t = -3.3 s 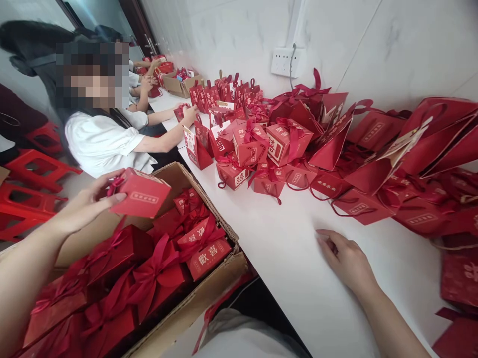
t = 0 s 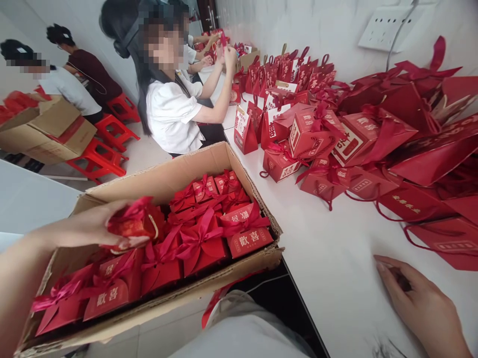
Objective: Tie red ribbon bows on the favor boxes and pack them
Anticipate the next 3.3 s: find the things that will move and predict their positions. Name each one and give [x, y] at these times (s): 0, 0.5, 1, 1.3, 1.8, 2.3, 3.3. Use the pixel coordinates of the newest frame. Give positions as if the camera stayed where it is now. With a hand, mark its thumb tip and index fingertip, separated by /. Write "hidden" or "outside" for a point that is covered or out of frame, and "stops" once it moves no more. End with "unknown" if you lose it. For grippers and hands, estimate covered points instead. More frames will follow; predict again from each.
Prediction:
orange-red hexagonal gift box with gold rope handle: [136, 223] [176, 196] [242, 160] [280, 158] [348, 182] outside outside
left hand: [138, 228]/[140, 200] [166, 191]/[174, 172] [235, 172]/[239, 117] [259, 190]/[292, 144] [295, 197]/[362, 215] [414, 272]/outside [375, 275]/[458, 236]
right hand: [380, 270]/[379, 262] [378, 267]/[376, 260] [375, 259]/[368, 252] [378, 259]/[368, 252] [366, 256]/[395, 233] unknown

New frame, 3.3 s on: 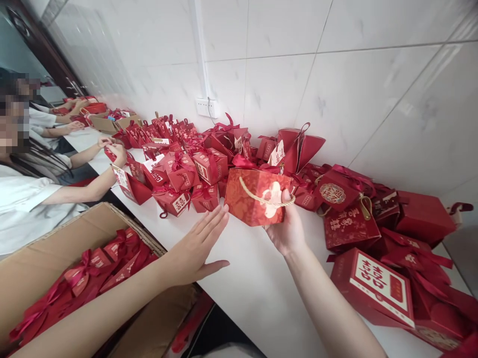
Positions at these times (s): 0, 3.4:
orange-red hexagonal gift box with gold rope handle: [258, 196] [165, 255]
left hand: [227, 260]/[228, 216] [125, 330]/[144, 222]
right hand: [282, 189]/[260, 185] [183, 273]/[181, 212]

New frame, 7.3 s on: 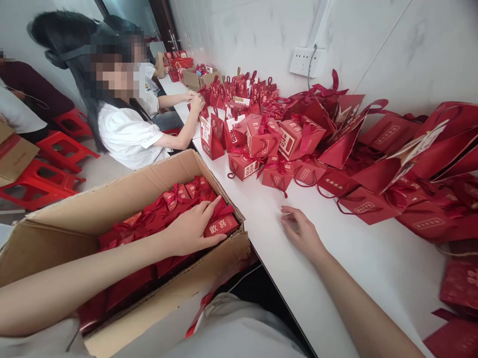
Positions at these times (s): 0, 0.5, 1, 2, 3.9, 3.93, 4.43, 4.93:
orange-red hexagonal gift box with gold rope handle: hidden hidden hidden hidden [126, 214] [122, 209] [261, 208] [343, 194]
red favor box with double-happiness label and bow: [220, 221] [146, 226] [96, 229] [99, 231] hidden hidden hidden hidden
right hand: [284, 221]/[282, 209] [284, 223]/[283, 210] [284, 223]/[283, 211] [283, 223]/[283, 211] [282, 222]/[280, 212] [282, 222]/[280, 212] [343, 253]/[309, 172] [389, 209]/[381, 165]

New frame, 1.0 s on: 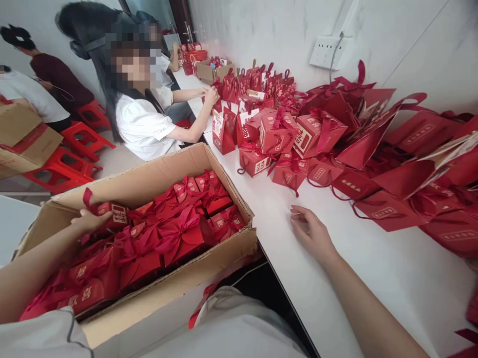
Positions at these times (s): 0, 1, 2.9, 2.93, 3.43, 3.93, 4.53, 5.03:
orange-red hexagonal gift box with gold rope handle: hidden hidden [138, 201] [135, 197] [275, 202] [366, 194] [373, 186] [369, 197]
left hand: [119, 208]/[88, 214] [112, 213]/[89, 212] [140, 205]/[139, 184] [138, 201]/[136, 179] [277, 194]/[274, 145] [327, 168]/[325, 157] [330, 218]/[337, 154] [321, 230]/[338, 175]
right hand: [294, 221]/[292, 209] [293, 221]/[293, 209] [291, 220]/[290, 209] [291, 219]/[290, 209] [368, 254]/[330, 168] [423, 211]/[414, 164] [374, 221]/[388, 177] [369, 251]/[379, 188]

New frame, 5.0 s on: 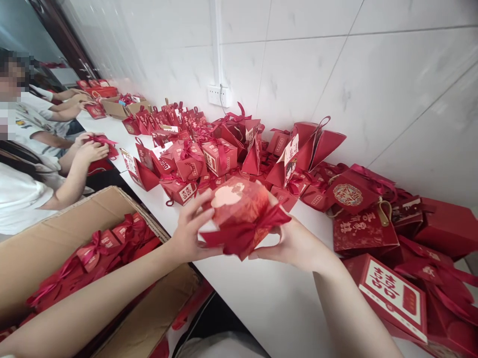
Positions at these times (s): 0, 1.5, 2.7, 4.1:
orange-red hexagonal gift box with gold rope handle: [240, 212] [254, 212] [259, 195] [250, 222]
left hand: [229, 248]/[210, 205] [236, 274]/[243, 284] [236, 265]/[243, 269] [237, 264]/[245, 266]
right hand: [247, 255]/[242, 204] [268, 219]/[265, 183] [280, 185]/[265, 188] [260, 241]/[250, 195]

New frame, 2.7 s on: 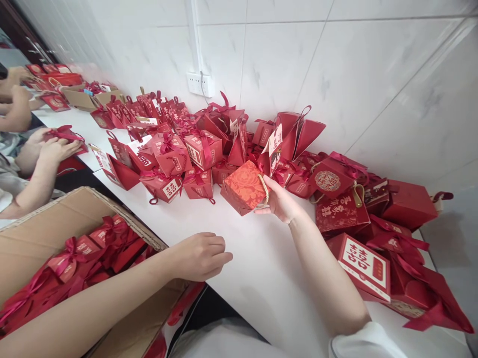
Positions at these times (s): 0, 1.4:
orange-red hexagonal gift box with gold rope handle: [244, 188] [237, 215]
right hand: [263, 177]/[250, 181] [246, 233]/[235, 188]

